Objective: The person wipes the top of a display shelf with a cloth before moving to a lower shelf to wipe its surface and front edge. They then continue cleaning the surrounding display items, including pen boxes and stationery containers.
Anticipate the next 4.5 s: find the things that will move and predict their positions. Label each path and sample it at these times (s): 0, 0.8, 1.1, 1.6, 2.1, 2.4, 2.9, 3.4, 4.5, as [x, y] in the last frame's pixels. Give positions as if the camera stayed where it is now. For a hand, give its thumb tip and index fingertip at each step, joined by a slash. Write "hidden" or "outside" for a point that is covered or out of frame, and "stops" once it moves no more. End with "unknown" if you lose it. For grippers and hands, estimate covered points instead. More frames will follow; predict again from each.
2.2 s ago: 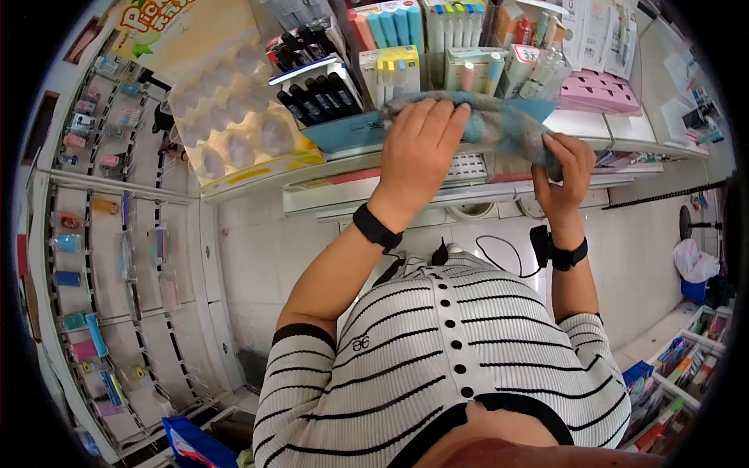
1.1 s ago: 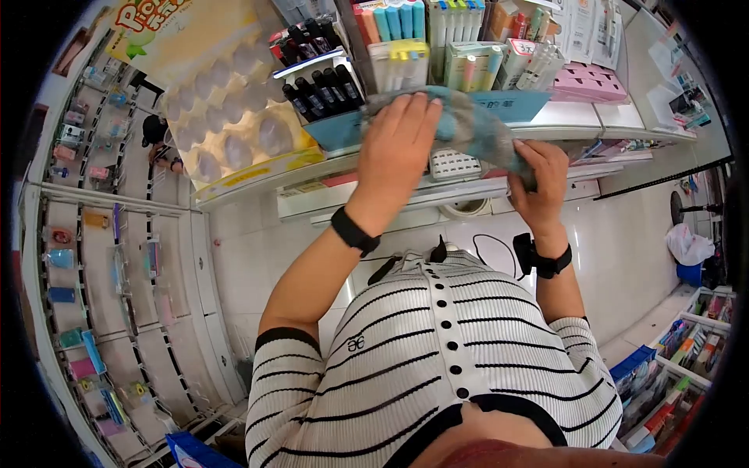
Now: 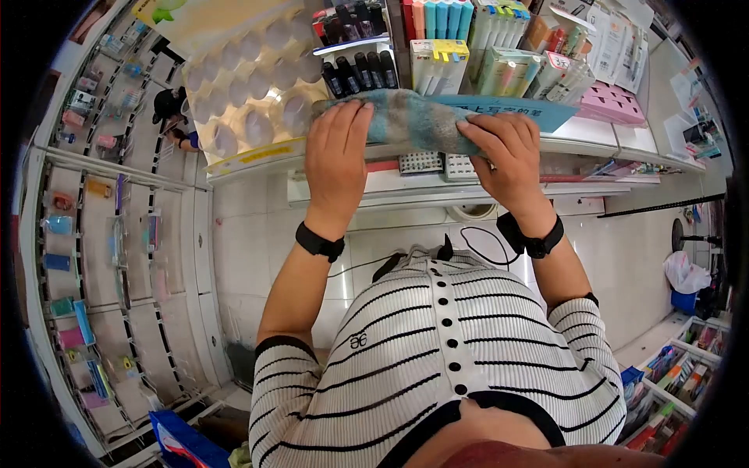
blue and gray checkered cloth: [405, 119] [466, 124] [512, 125] [544, 135] [566, 142] [575, 152] [597, 144] [581, 145] [480, 145]
left hand: [354, 134]/[371, 106] [421, 131]/[440, 104] [470, 130]/[491, 106] [505, 131]/[531, 112] [541, 136]/[564, 119] [551, 147]/[571, 133] [580, 137]/[596, 123] [558, 139]/[579, 124] [432, 159]/[450, 138]
right hand: [479, 152]/[463, 124] [528, 163]/[525, 134] [559, 173]/[563, 145] [577, 184]/[587, 160] [589, 193]/[602, 171] [596, 200]/[610, 179] [610, 194]/[624, 174] [598, 195]/[611, 173] [534, 162]/[530, 147]

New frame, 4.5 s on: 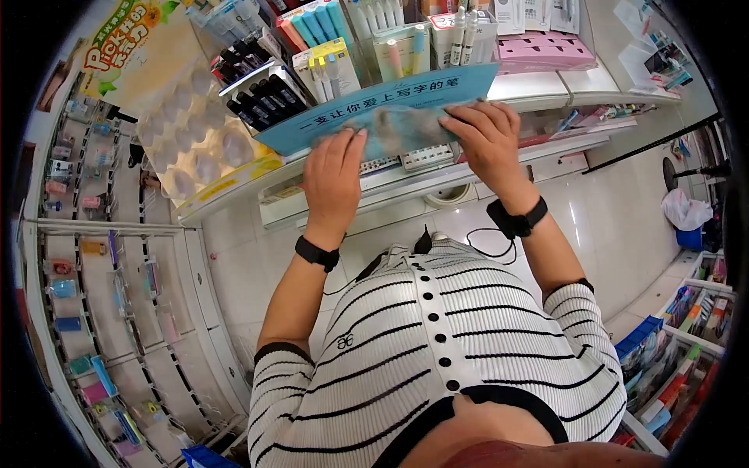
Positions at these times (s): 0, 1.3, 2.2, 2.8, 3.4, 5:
right hand: [462, 133]/[448, 119] [440, 136]/[433, 114] stops

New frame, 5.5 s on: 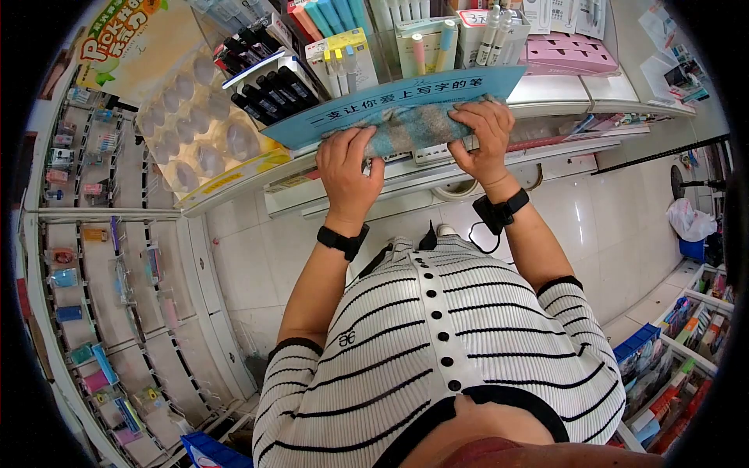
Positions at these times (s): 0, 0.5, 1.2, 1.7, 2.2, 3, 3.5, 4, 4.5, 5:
blue and gray checkered cloth: [410, 130] [416, 130] [484, 115] [543, 109] [577, 102] [625, 103] [638, 121] [581, 88] [606, 91] [594, 100]
left hand: [372, 157]/[372, 130] [374, 157]/[376, 129] [437, 140]/[447, 111] [503, 130]/[518, 102] [536, 117]/[557, 95] [604, 115]/[611, 101] [614, 128]/[630, 115] [569, 106]/[565, 83] [595, 104]/[592, 88] [572, 121]/[581, 101]
right hand: [455, 136]/[454, 115] [463, 137]/[457, 118] [531, 124]/[525, 106] [577, 121]/[576, 104] [604, 114]/[604, 89] [646, 115]/[645, 101] [653, 129]/[655, 116] [602, 107]/[599, 83] [628, 110]/[626, 90] [614, 120]/[615, 98]

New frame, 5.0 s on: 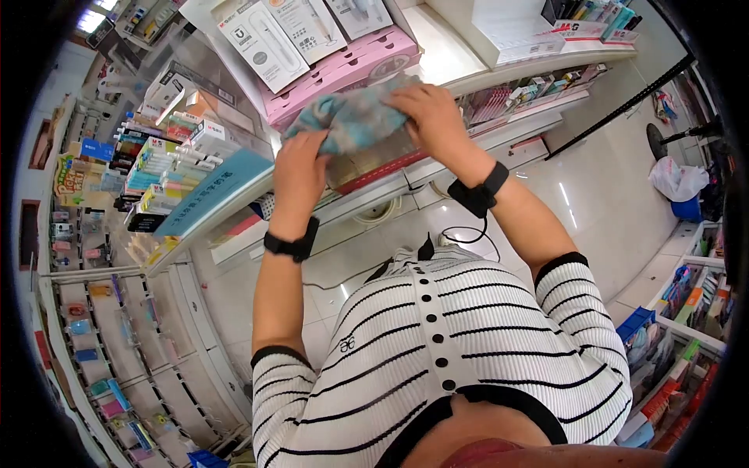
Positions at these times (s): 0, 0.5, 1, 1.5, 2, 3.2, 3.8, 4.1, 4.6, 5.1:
blue and gray checkered cloth: [353, 119] [371, 158] [404, 160] [449, 166] [425, 159] [498, 152] [464, 152] [443, 153] [416, 179] [430, 143]
left hand: [328, 158]/[327, 133] [332, 214]/[326, 181] [335, 176]/[339, 163] [409, 191]/[404, 172] [373, 124]/[371, 123] [439, 162]/[434, 140] [420, 135]/[415, 131] [420, 122]/[420, 120] [419, 154]/[415, 142] [385, 182]/[380, 173]
right hand: [411, 120]/[391, 97] [429, 149]/[411, 130] [447, 117]/[439, 113] [452, 119]/[440, 118] [456, 129]/[446, 124] [511, 113]/[499, 118] [519, 112]/[507, 118] [490, 138]/[496, 127] [441, 147]/[441, 132] [456, 111]/[455, 101]

